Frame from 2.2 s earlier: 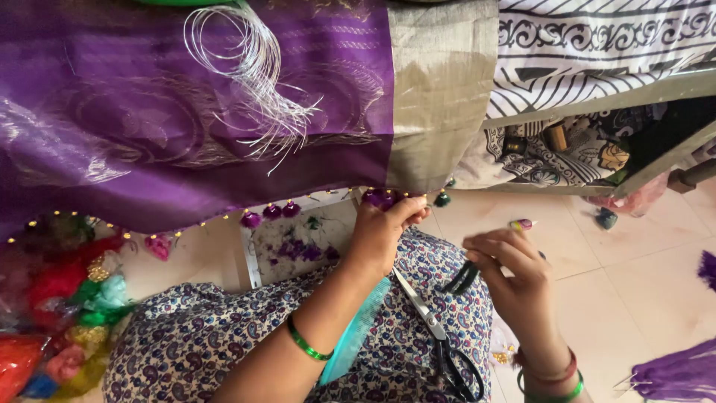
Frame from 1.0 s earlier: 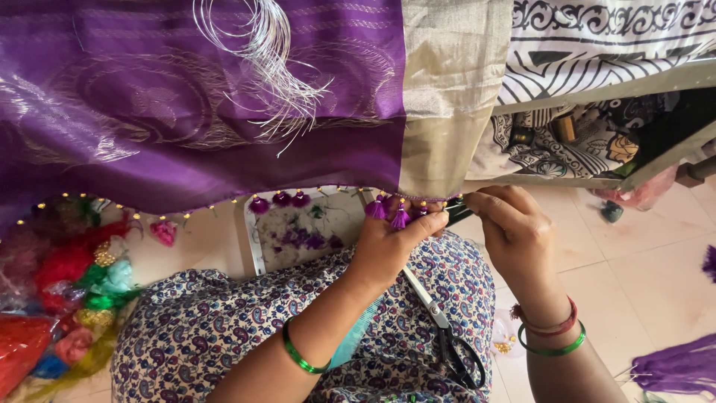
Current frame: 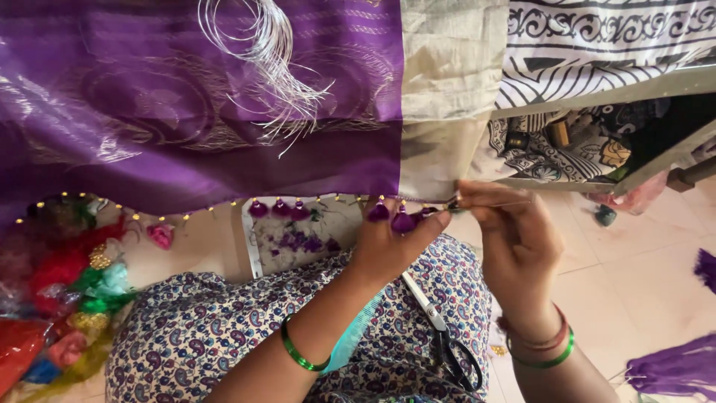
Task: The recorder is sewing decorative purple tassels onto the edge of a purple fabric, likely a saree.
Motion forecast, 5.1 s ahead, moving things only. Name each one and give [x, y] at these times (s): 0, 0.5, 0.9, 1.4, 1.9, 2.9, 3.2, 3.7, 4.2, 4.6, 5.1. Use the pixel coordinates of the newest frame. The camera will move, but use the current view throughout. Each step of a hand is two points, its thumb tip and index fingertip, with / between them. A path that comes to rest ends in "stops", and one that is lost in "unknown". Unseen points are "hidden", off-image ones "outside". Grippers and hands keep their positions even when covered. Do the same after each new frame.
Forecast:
dark green thread tassel: [445, 213] [428, 240] [450, 219] [477, 193] [534, 165] [424, 249] [433, 215] [439, 238] [420, 240] [432, 237] [447, 231]
sewing needle: [500, 204] [530, 191] [536, 171] [545, 147] [643, 114] hidden hidden hidden hidden hidden hidden
left hand: [444, 215]/[436, 220] [456, 204]/[471, 203] [453, 194]/[466, 200] [461, 193]/[469, 214] [459, 206]/[457, 235] [434, 210]/[446, 212] [428, 214]/[442, 219] [391, 193]/[378, 215] [405, 224]/[395, 219] [432, 196]/[432, 194] [443, 190]/[445, 198]
right hand: [482, 204]/[483, 197] [499, 196]/[506, 189] [488, 199]/[501, 201] [520, 152]/[532, 157] [693, 116]/[682, 118] [470, 310]/[435, 298] [458, 196]/[435, 192] [451, 207]/[437, 218] [454, 204]/[438, 212] [448, 206]/[432, 220] [453, 224]/[436, 235]

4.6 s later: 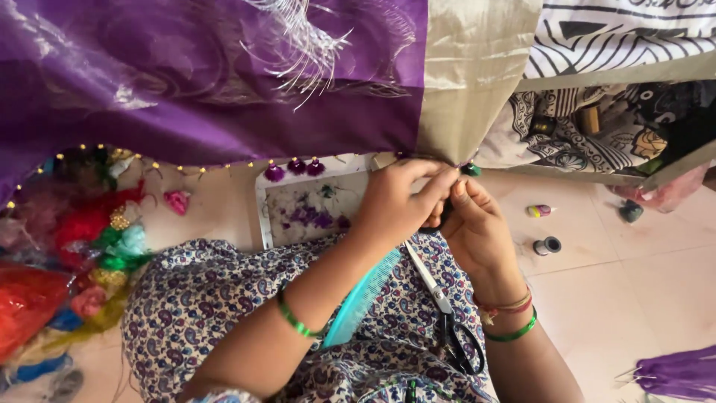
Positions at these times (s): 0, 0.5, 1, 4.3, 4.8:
dark green thread tassel: [443, 213] [459, 207] [460, 212] [439, 219] [439, 198]
purple saree with gold border: [277, 81] [277, 76] [275, 70] [268, 66] [259, 80]
left hand: [446, 170]/[446, 169] [458, 165]/[460, 174] [438, 184]/[444, 175] unknown
right hand: [462, 182]/[444, 196] [466, 201]/[447, 212] [471, 192]/[447, 200] [465, 181]/[453, 202] [460, 182]/[446, 203]

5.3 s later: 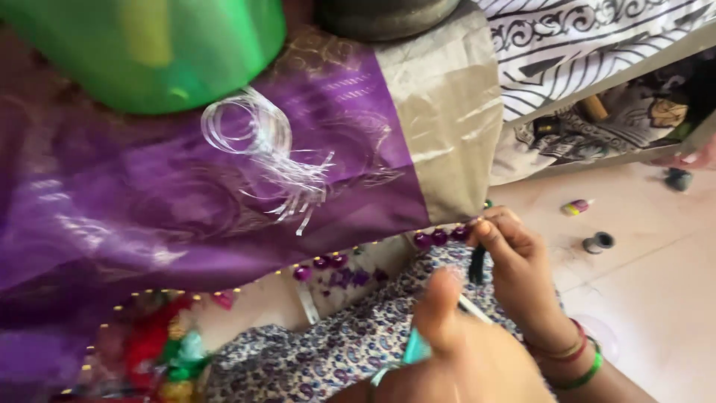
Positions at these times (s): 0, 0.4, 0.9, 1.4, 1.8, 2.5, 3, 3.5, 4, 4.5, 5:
dark green thread tassel: [477, 263] [464, 249] [448, 232] [458, 261] [446, 225] [457, 256] [458, 239] [443, 244] [446, 242] [448, 240] [444, 235]
purple saree with gold border: [263, 179] [258, 168] [258, 163] [261, 166] [254, 163] [250, 165] [239, 170] [232, 167] [242, 169] [242, 166] [239, 170]
strand of silver thread: hidden hidden hidden hidden hidden hidden hidden [268, 140] [393, 183] [425, 210] [448, 228]
left hand: [505, 258]/[516, 252] [450, 232]/[446, 228] [453, 236]/[452, 231] [450, 234]/[445, 224] [446, 227]/[452, 222] [458, 219]/[464, 215] [454, 215]/[458, 208] [449, 217]/[456, 214] [450, 218]/[454, 208] [431, 212]/[441, 207] [439, 219]/[450, 217]
right hand: [478, 228]/[469, 244] [470, 238]/[452, 251] [457, 219]/[447, 221] [458, 228]/[443, 235] [463, 227]/[466, 217] [464, 221]/[449, 230] [486, 210]/[481, 208] [298, 149]/[294, 140] [425, 189]/[421, 191] [587, 263]/[563, 249] [508, 260]/[494, 239]

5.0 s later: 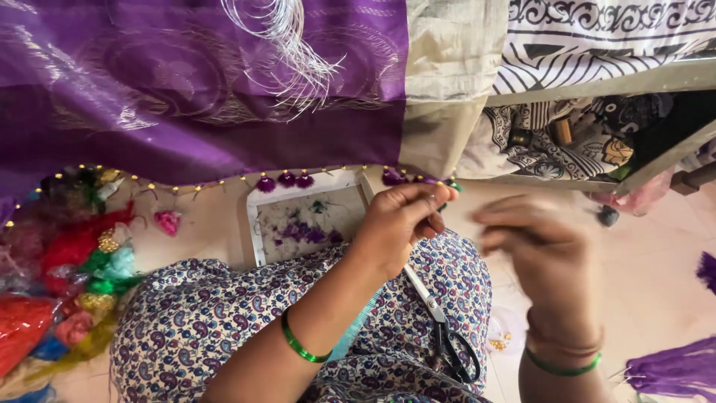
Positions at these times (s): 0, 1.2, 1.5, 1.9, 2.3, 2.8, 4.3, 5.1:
dark green thread tassel: [440, 209] [433, 236] [429, 225] [424, 210] [418, 192] [408, 185] [403, 192] [435, 193]
left hand: [439, 193]/[449, 195] [442, 205]/[441, 204] [420, 198]/[426, 197] [396, 187]/[397, 177] [413, 197]/[416, 188] [408, 195]/[407, 184] [409, 198]/[406, 189] [436, 199]/[433, 189]
right hand: [496, 239]/[490, 217] [464, 189]/[453, 184] [434, 190]/[408, 180] [402, 160]/[399, 162] [421, 204]/[413, 181] [432, 201]/[419, 199] [445, 207]/[425, 200] [450, 191]/[452, 190]

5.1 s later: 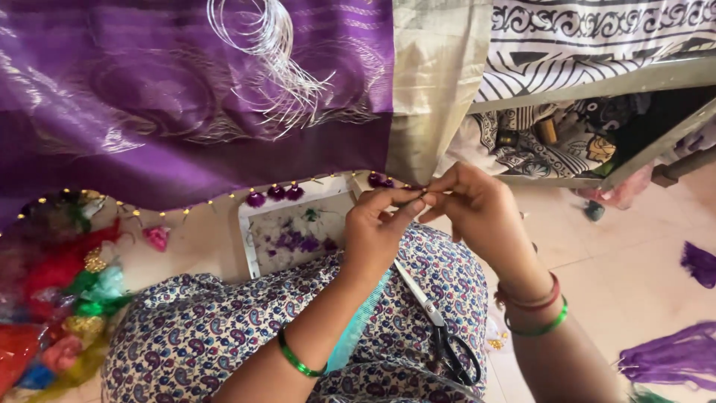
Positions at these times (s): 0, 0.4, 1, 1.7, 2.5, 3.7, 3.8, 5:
dark green thread tassel: [418, 197] [416, 203] [410, 207] [397, 212] hidden [427, 222] [427, 222] [423, 197]
purple saree with gold border: [252, 98] [256, 104] [256, 104] [255, 104] [253, 105] [267, 105] [267, 105] [260, 111]
strand of silver thread: hidden [427, 192] [417, 192] hidden hidden [436, 200] [441, 198] hidden
left hand: [420, 203]/[417, 193] [425, 207]/[410, 198] [400, 191]/[395, 191] [428, 209]/[424, 201] [424, 201]/[420, 198] [427, 192]/[438, 170] [421, 198]/[428, 180] [436, 195]/[433, 191]
right hand: [433, 195]/[435, 193] [434, 192]/[427, 192] [430, 195]/[427, 190] [440, 214]/[438, 209] [435, 198]/[429, 188] [443, 207]/[444, 203] [447, 204]/[447, 198] [451, 186]/[450, 181]

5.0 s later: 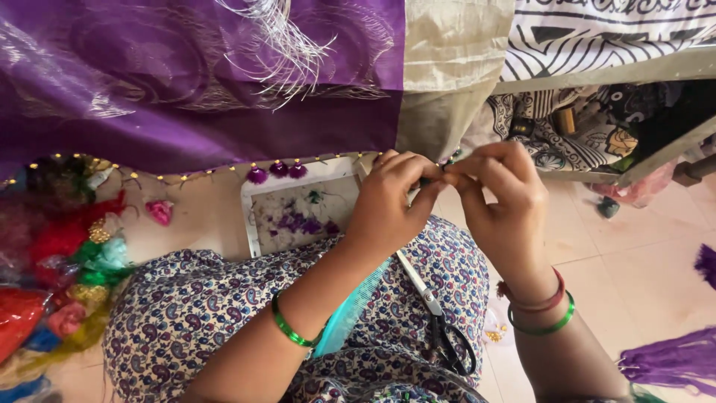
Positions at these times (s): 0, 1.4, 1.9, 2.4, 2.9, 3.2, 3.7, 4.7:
dark green thread tassel: [428, 182] [427, 224] [428, 202] [417, 203] [419, 175] [419, 165] [417, 170] [409, 169]
black-handled scissors: [435, 308] [435, 308] [435, 308] [435, 308] [431, 305] [432, 313] [474, 314] [536, 238]
strand of silver thread: hidden hidden [444, 190] [428, 194] [433, 177] [436, 167] [417, 177] hidden
left hand: [443, 182]/[439, 178] [435, 200]/[431, 193] [424, 181]/[414, 185] [417, 193]/[413, 194] [424, 185]/[417, 182] [419, 165]/[415, 169] [406, 177]/[408, 175] [421, 145]/[414, 138]
right hand: [458, 173]/[458, 167] [482, 200]/[488, 183] [472, 194]/[478, 195] [442, 208]/[445, 206] [435, 334]/[433, 321] [452, 363]/[454, 342] [482, 359]/[484, 344] [543, 292]/[558, 277]

